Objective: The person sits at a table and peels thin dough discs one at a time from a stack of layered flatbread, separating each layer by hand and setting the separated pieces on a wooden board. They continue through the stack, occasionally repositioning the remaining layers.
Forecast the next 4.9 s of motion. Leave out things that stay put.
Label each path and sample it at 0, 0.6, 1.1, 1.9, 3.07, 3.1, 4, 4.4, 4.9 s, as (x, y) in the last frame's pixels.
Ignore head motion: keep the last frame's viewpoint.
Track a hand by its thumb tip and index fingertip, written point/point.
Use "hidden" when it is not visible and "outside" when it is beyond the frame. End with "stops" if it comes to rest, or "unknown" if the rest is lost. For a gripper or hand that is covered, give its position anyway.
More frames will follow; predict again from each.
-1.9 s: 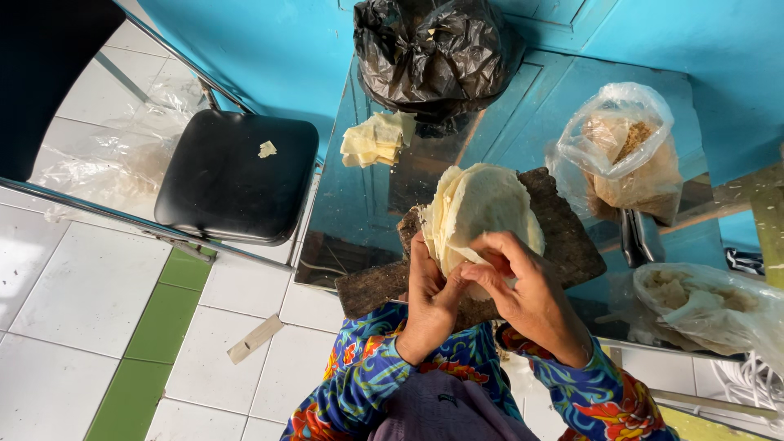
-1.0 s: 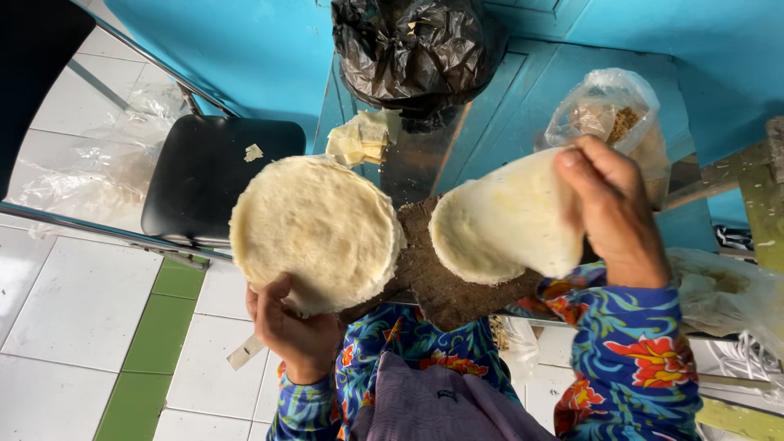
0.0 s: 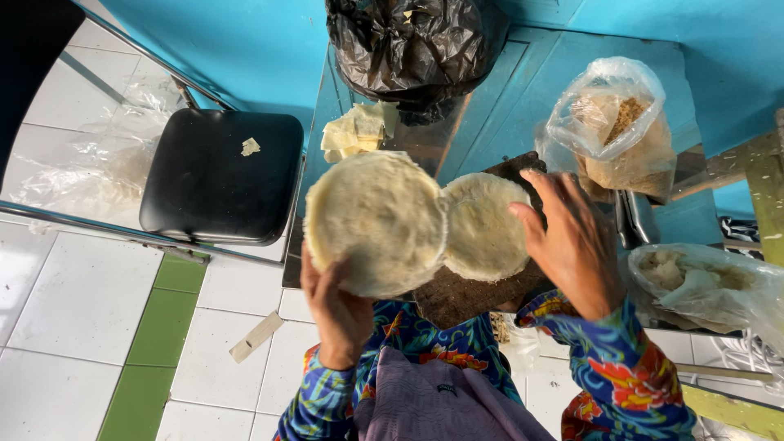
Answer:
stack of thin dough discs: (375, 223) (454, 220) (452, 221) (452, 229) (454, 216) (455, 216) (456, 223) (449, 234) (304, 227)
thin dough disc: hidden hidden hidden hidden hidden hidden (485, 231) (542, 213) (596, 181)
left hand: (343, 260)/(331, 219) (419, 253)/(424, 221) (426, 256)/(425, 224) (440, 260)/(438, 226) (463, 256)/(446, 222) (462, 254)/(447, 222) (461, 252)/(442, 223) (412, 252)/(404, 230) (270, 269)/(261, 245)
right hand: (511, 214)/(521, 187) (459, 285)/(469, 268) (466, 275)/(467, 263) (477, 265)/(477, 271) (485, 266)/(485, 264) (485, 266)/(486, 265) (497, 231)/(504, 217) (597, 186)/(600, 188) (593, 154)/(605, 159)

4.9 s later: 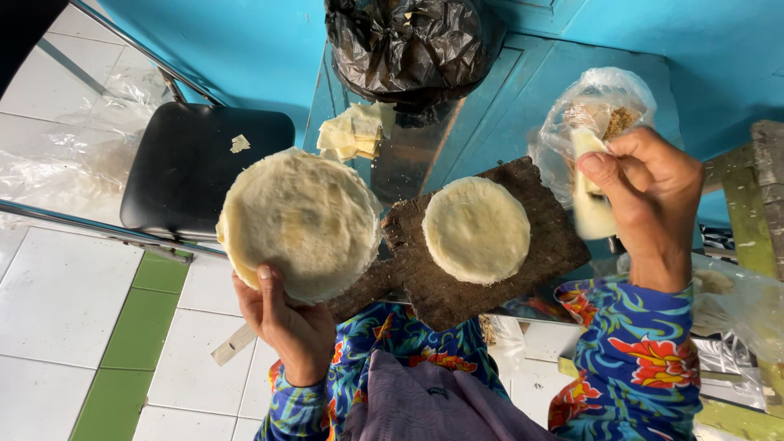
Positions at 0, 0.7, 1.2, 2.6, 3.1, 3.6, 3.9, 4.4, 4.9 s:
stack of thin dough discs: (300, 225) (342, 222) (350, 222) (434, 211) (446, 213) (449, 231) stops
thin dough disc: (593, 186) (478, 215) (477, 228) (511, 222) (511, 222) hidden hidden hidden hidden
thin dough disc: hidden hidden hidden hidden (458, 239) (482, 223) stops
left hand: (264, 268)/(254, 243) (297, 250)/(294, 226) (305, 248)/(305, 228) (392, 246)/(398, 226) (421, 249)/(417, 225) (424, 254)/(422, 229) (427, 253)/(424, 230) stops
right hand: (588, 160)/(599, 165) (509, 202)/(513, 193) (505, 231)/(516, 204) (437, 274)/(442, 258) (462, 247)/(467, 224) (475, 225)/(491, 209) (478, 222)/(488, 214) (476, 243)/(488, 221) (479, 236)/(485, 222)

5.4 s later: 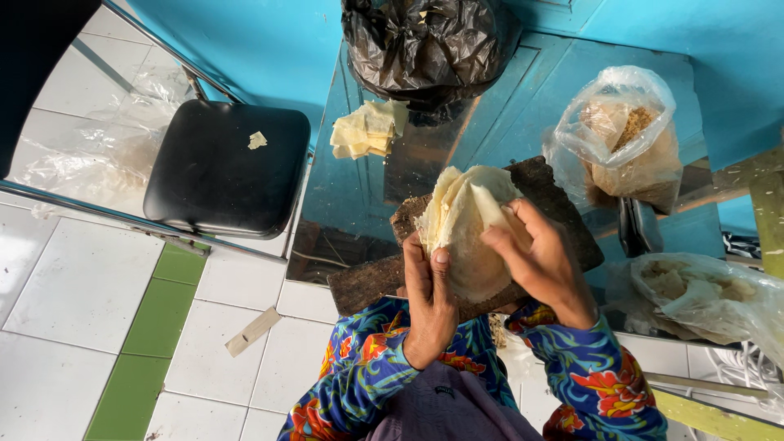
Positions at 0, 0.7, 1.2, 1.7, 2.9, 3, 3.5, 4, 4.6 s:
stack of thin dough discs: (461, 233) (467, 238) (458, 236) (338, 205) (455, 220) (456, 221) (460, 221) (458, 215) (463, 246)
thin dough disc: (494, 217) (508, 221) (547, 205) (487, 213) (527, 224) stops
thin dough disc: hidden hidden hidden hidden hidden hidden (465, 252) (461, 248) (510, 230)
left hand: (441, 250)/(436, 226) (437, 251)/(434, 229) (399, 242)/(406, 230) (281, 240)/(292, 218) (400, 242)/(416, 223) (404, 242)/(419, 221) (439, 255)/(430, 221) (462, 257)/(433, 221) (453, 261)/(437, 227)
right hand: (490, 233)/(490, 215) (499, 217)/(502, 208) (563, 188)/(557, 177) (514, 196)/(511, 187) (454, 279)/(456, 267) (459, 276)/(461, 264) (476, 268)/(476, 265) (467, 270)/(479, 256) (511, 213)/(519, 206)

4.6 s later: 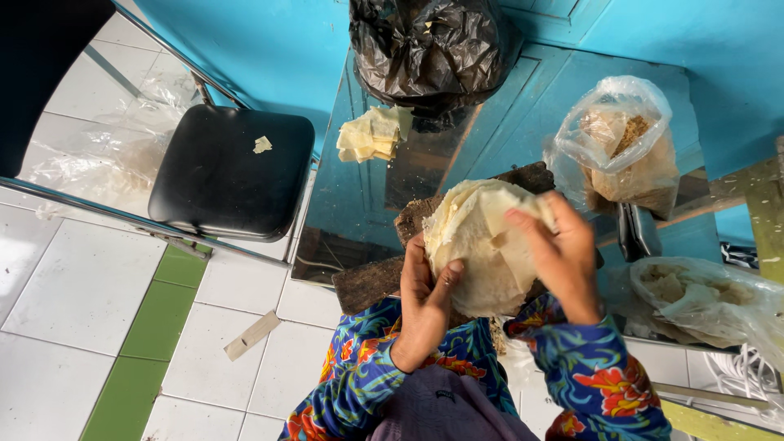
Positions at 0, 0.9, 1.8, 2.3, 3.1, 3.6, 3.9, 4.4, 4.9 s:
stack of thin dough discs: (466, 247) (447, 230) (450, 232) (450, 235) (344, 219) (343, 222) (355, 218) (423, 221) (478, 233)
thin dough disc: (511, 233) (484, 240) (485, 261) (507, 248) (605, 217) (492, 224) (499, 211) stops
left hand: (456, 262)/(440, 229) (429, 266)/(416, 228) (423, 247)/(414, 220) (432, 248)/(417, 221) (304, 243)/(292, 222) (303, 240)/(297, 221) (316, 233)/(309, 209) (362, 226)/(385, 202) (440, 253)/(445, 203)
right hand: (513, 216)/(520, 210) (510, 236)/(479, 215) (514, 262)/(482, 251) (529, 238)/(515, 213) (591, 203)/(590, 194) (502, 194)/(506, 188) (510, 210)/(511, 185) (472, 254)/(470, 237) (478, 260)/(472, 247)

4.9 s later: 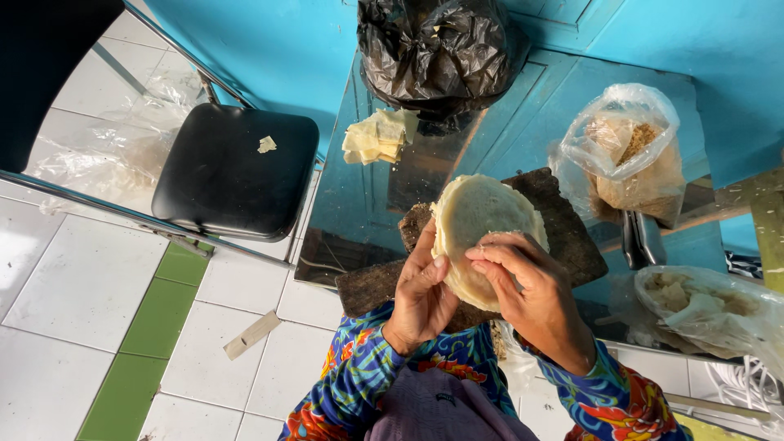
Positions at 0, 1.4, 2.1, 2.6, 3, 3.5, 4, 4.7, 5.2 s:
stack of thin dough discs: (483, 238) (472, 222) (462, 222) (467, 246) (384, 233) (349, 219) (376, 219) (382, 222) (386, 221)
thin dough disc: hidden (460, 246) (479, 238) (512, 234) (608, 209) (495, 228) (503, 227) (508, 233) (512, 229)
left hand: (444, 257)/(449, 207) (454, 251)/(444, 207) (454, 246)/(446, 212) (442, 246)/(447, 227) (338, 257)/(349, 241) (296, 244)/(311, 224) (324, 237)/(335, 213) (334, 234)/(347, 212) (336, 233)/(349, 209)
right hand: (482, 265)/(476, 252) (491, 252)/(488, 250) (483, 245)/(484, 226) (521, 213)/(518, 208) (623, 167)/(618, 165) (520, 209)/(516, 202) (525, 216)/(514, 196) (508, 195)/(505, 184) (499, 202)/(507, 187)

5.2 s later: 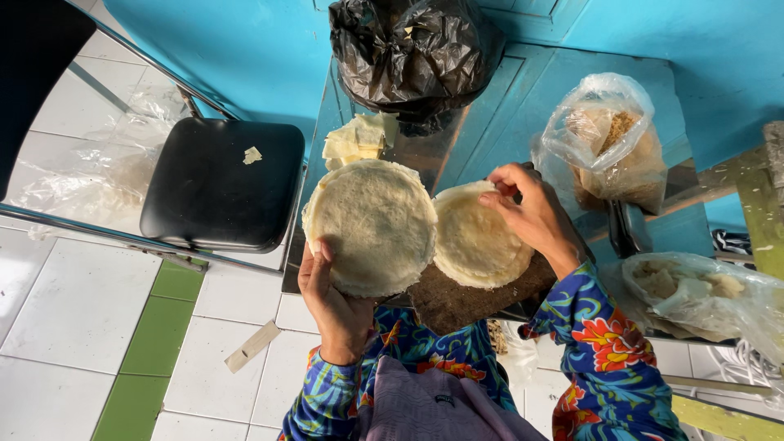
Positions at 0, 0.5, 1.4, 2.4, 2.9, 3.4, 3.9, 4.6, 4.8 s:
stack of thin dough discs: (370, 228) (366, 229) (368, 226) (445, 233) (459, 256) (326, 231) (354, 232) stops
thin dough disc: hidden hidden hidden (460, 229) (490, 231) (557, 210) (480, 235) stops
left hand: (319, 244)/(332, 218) (315, 245)/(328, 220) (318, 240)/(328, 214) (428, 259)/(422, 218) (438, 258)/(438, 227) (285, 261)/(289, 234) (311, 255)/(313, 228) stops
right hand: (485, 200)/(491, 184) (499, 203)/(490, 170) (498, 275)/(496, 270) (466, 266)/(464, 259) (490, 231)/(488, 217) (575, 181)/(564, 166) (506, 217)/(502, 208) (475, 203)/(468, 191) (473, 202)/(469, 192)

